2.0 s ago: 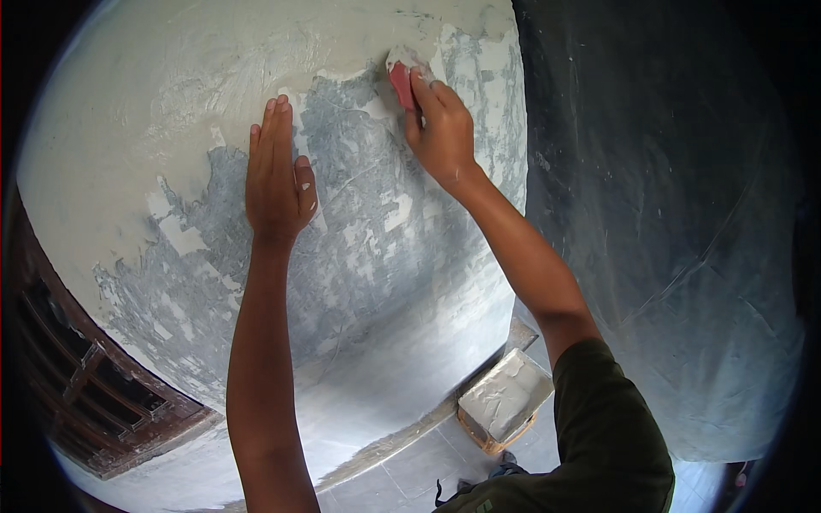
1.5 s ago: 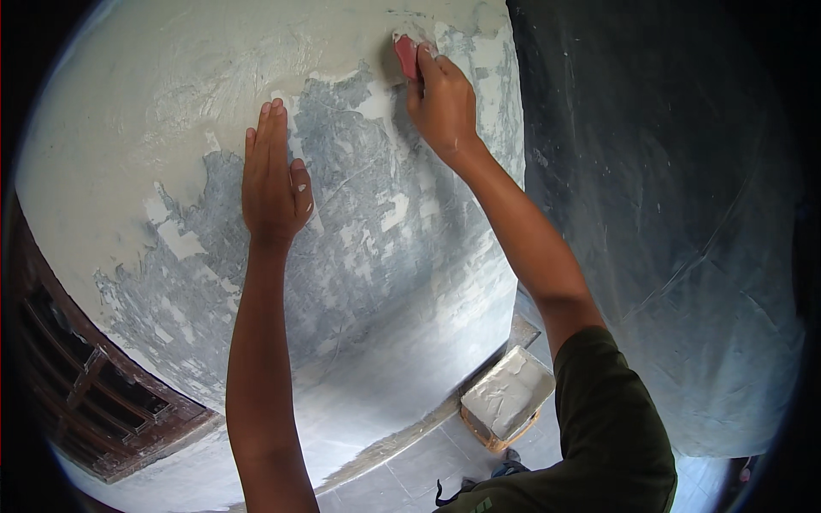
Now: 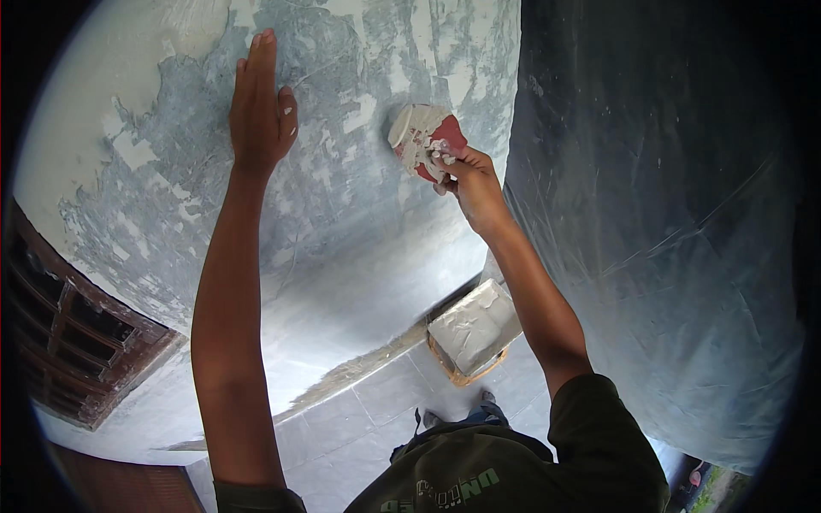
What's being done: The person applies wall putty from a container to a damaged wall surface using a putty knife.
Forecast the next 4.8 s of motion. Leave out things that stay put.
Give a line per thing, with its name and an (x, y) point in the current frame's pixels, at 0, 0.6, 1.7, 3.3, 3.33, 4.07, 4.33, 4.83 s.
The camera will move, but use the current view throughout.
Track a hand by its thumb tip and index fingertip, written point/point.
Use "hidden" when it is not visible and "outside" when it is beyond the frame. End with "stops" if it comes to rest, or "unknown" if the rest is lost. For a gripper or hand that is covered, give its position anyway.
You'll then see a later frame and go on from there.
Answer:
red putty knife: (428, 140) (490, 287) (501, 360) (487, 360) (489, 361) (480, 347) (480, 353) (477, 359)
left hand: (285, 85)/(279, 35) (437, 292)/(425, 270) (457, 369)/(451, 351) (445, 379)/(437, 361) (445, 378)/(437, 360) (440, 381)/(433, 364) (441, 383)/(434, 367) (445, 388)/(438, 370)
right hand: (439, 156)/(432, 153) (495, 294)/(492, 298) (508, 363)/(508, 369) (494, 352)/(493, 353) (494, 353)/(493, 355) (487, 344)/(485, 344) (485, 348)/(480, 349) (479, 352)/(475, 356)

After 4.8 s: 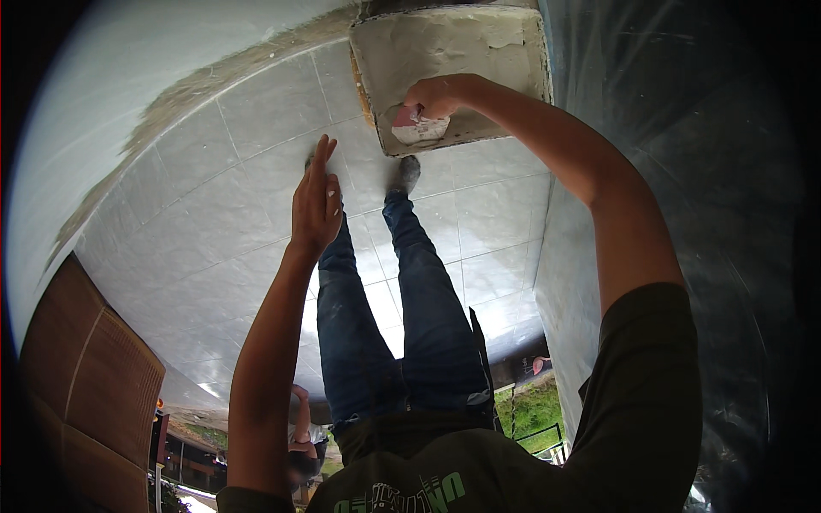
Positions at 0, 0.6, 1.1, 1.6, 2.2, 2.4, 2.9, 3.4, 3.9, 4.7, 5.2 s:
red putty knife: (418, 122) (433, 100) hidden hidden hidden hidden hidden hidden hidden hidden hidden
left hand: (329, 179)/(324, 135) (184, 127)/(158, 66) unknown
right hand: (429, 112)/(418, 114) (460, 114)/(432, 86) unknown

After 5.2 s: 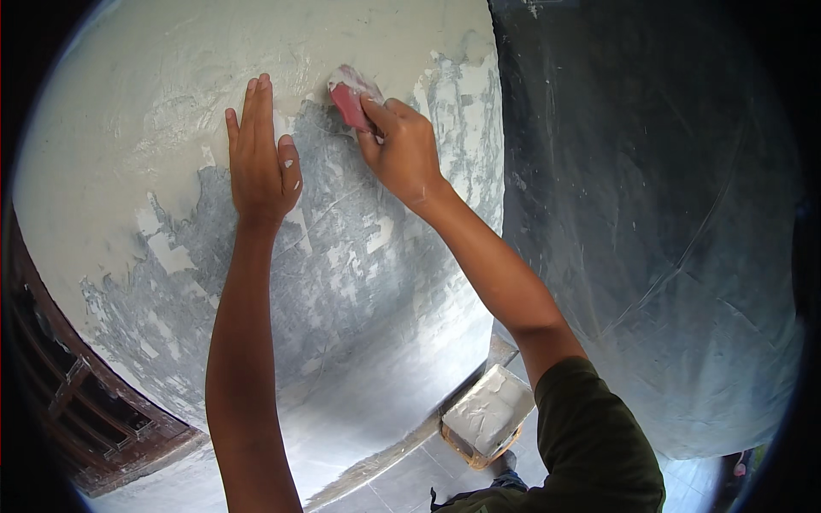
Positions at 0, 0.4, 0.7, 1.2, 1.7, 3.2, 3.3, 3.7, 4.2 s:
red putty knife: (353, 99) (364, 109) (401, 73) (368, 119) (368, 95) (394, 137) (392, 135) (376, 157) (367, 163)
left hand: (281, 133)/(268, 80) (295, 135)/(290, 83) (305, 137)/(306, 85) (300, 139)/(301, 85) (288, 143)/(290, 86) (291, 141)/(296, 89) stops
right hand: (365, 123)/(365, 97) (379, 134)/(375, 103) (408, 100)/(407, 76) (378, 152)/(376, 124) (383, 126)/(374, 98) (407, 166)/(400, 136) (412, 158)/(404, 126) (396, 184)/(384, 154) (387, 186)/(374, 159)

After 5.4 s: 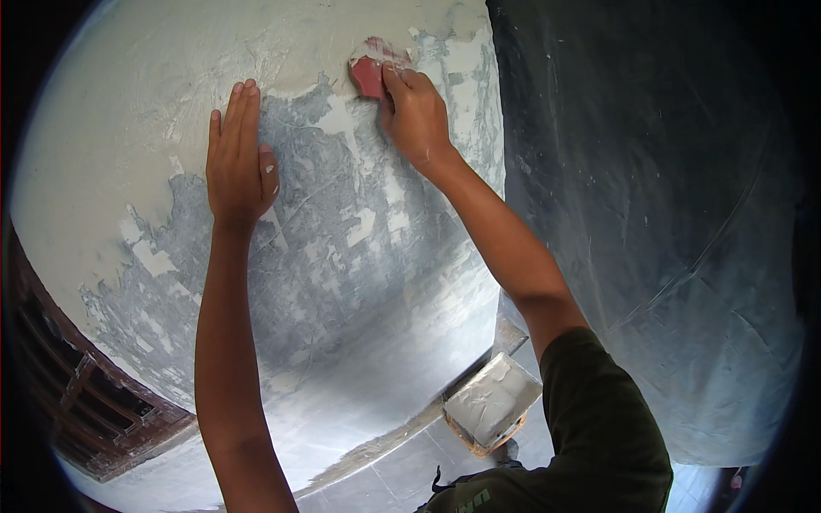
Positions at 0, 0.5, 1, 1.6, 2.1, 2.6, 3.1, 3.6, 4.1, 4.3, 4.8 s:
red putty knife: (376, 69) (403, 66) (397, 90) (358, 157) (345, 129) (332, 115) (327, 96) (347, 89) (396, 45) (351, 108) (332, 145)
left hand: (259, 139)/(257, 87) (259, 140)/(258, 87) (257, 141)/(251, 92) (272, 150)/(278, 99) (276, 148)/(284, 98) (273, 140)/(272, 90) (252, 136)/(242, 84) (256, 134)/(249, 82) (272, 137)/(269, 86) stops
right hand: (390, 96)/(386, 67) (417, 93)/(410, 63) (411, 118)/(404, 87) (381, 185)/(363, 147) (371, 154)/(359, 118) (347, 154)/(340, 113) (338, 132)/(334, 93) (361, 125)/(358, 89) (400, 73)/(403, 47) (362, 142)/(360, 110) (349, 179)/(337, 142)

